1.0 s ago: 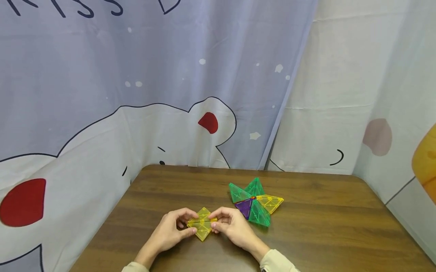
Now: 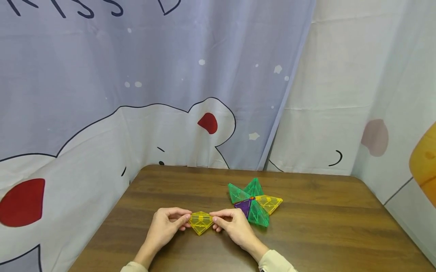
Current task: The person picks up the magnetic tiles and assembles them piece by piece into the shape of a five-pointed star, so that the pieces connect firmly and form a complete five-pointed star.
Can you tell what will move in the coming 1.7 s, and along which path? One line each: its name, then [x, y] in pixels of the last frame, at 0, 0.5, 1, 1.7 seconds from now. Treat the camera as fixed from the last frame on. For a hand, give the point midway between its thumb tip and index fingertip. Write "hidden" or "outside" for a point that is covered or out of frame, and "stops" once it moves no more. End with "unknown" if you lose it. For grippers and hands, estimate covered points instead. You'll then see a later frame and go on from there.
joined yellow triangular magnetic tiles: [200, 222] [201, 223] [201, 223] [209, 220]
right hand: [209, 215] [211, 216] [249, 178] [260, 193]

